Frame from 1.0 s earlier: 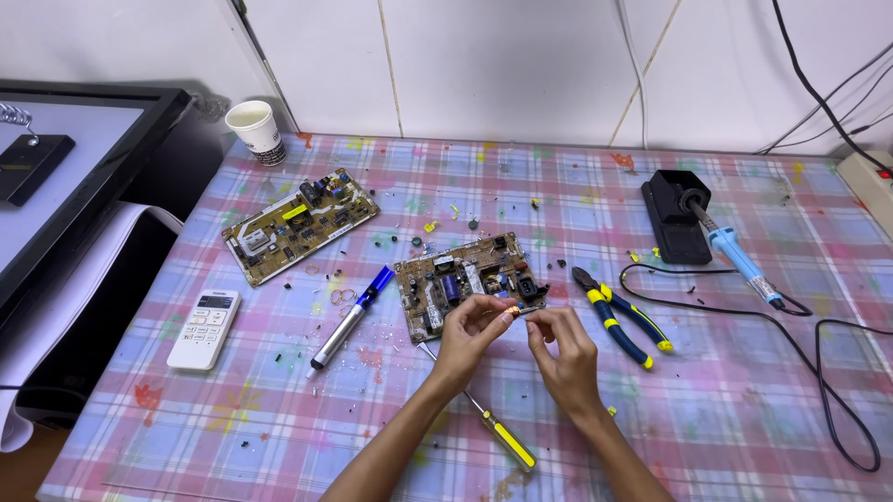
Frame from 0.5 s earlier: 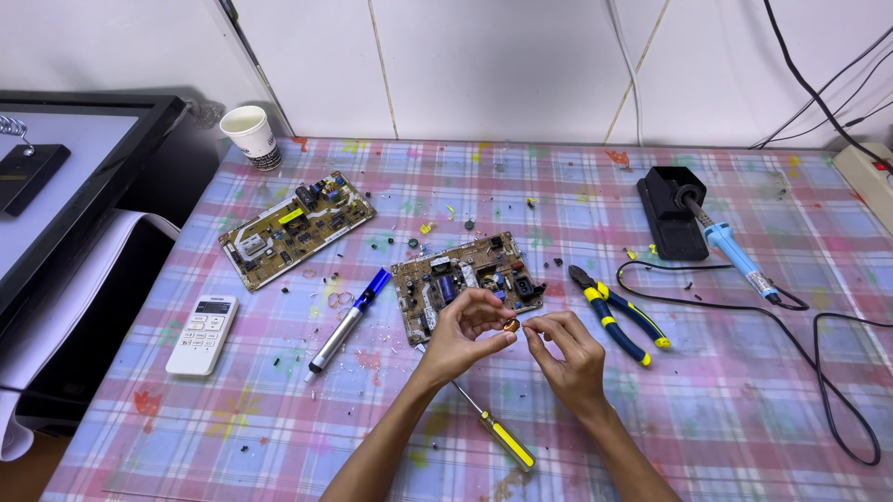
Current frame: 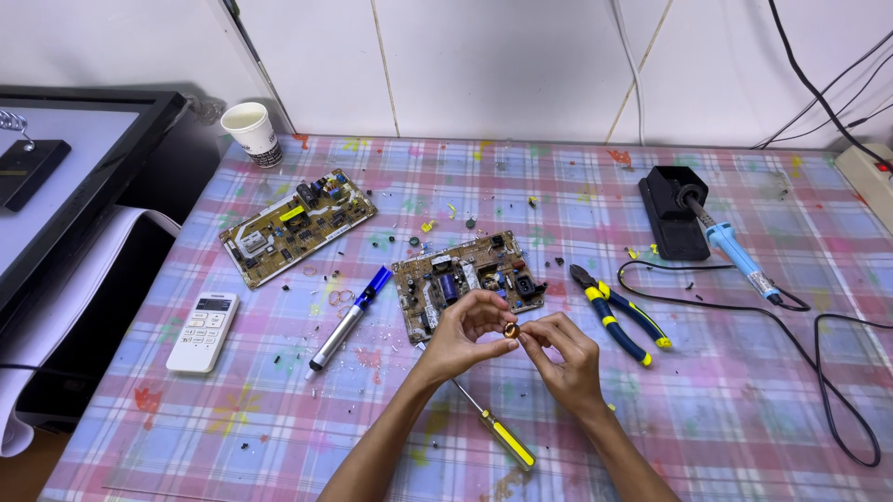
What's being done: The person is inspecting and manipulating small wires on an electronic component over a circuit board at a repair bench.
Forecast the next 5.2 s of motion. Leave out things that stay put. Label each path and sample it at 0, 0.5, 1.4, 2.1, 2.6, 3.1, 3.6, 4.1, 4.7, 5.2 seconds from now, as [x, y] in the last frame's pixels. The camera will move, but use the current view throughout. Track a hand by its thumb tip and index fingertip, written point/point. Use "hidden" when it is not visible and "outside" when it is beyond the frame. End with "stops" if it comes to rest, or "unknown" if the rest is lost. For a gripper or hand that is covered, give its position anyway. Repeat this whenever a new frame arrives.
small copper-wound toroid coil: [511, 330] [520, 315] [517, 321] [521, 320] [510, 321] [512, 327] [514, 330] [488, 303] [497, 310] [500, 305]
left hand: [517, 345]/[505, 309] [517, 327]/[514, 312] [520, 332]/[514, 306] [523, 334]/[520, 310] [510, 325]/[513, 313] [510, 326]/[514, 314] [514, 336]/[513, 319] [488, 315]/[487, 302] [503, 316]/[496, 303] [504, 312]/[497, 300]
right hand: [521, 336]/[521, 332] [530, 324]/[531, 318] [525, 328]/[531, 314] [525, 329]/[536, 316] [520, 328]/[519, 318] [514, 337]/[522, 335] [562, 317]/[564, 353] [529, 329]/[529, 315] [513, 343]/[505, 331] [519, 320]/[509, 317]

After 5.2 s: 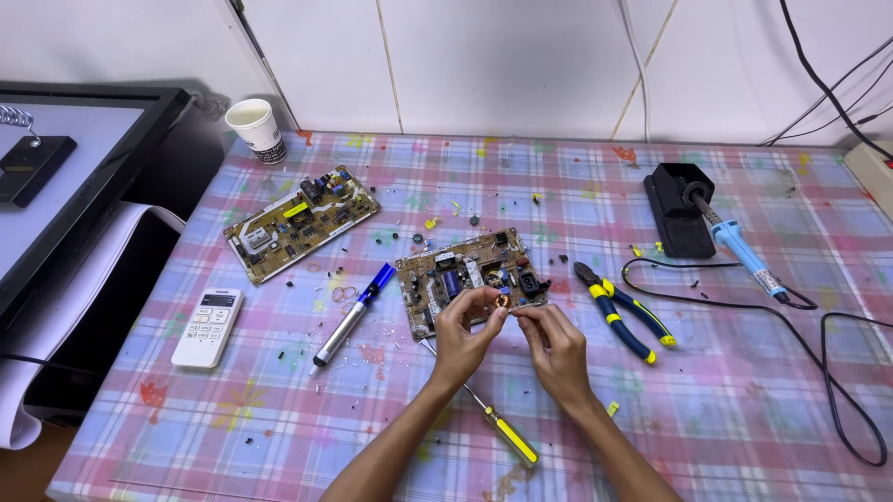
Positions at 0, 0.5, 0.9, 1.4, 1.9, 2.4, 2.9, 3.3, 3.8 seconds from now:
small copper-wound toroid coil: [502, 301] [494, 296] [474, 285] [469, 280] [513, 306] [516, 310] [518, 314] [513, 315] [514, 321]
left hand: [506, 308]/[499, 296] [495, 305]/[490, 291] [477, 292]/[471, 280] [468, 287]/[467, 277] [520, 318]/[511, 300] [520, 321]/[515, 303] [521, 326]/[516, 307] [512, 321]/[514, 306] [514, 329]/[514, 314]
right hand: [521, 316]/[511, 313] [517, 318]/[509, 317] [531, 318]/[529, 324] [552, 314]/[545, 325] [524, 317]/[520, 310] [522, 320]/[522, 308] [525, 323]/[531, 307] [524, 320]/[517, 304] [527, 325]/[529, 332]

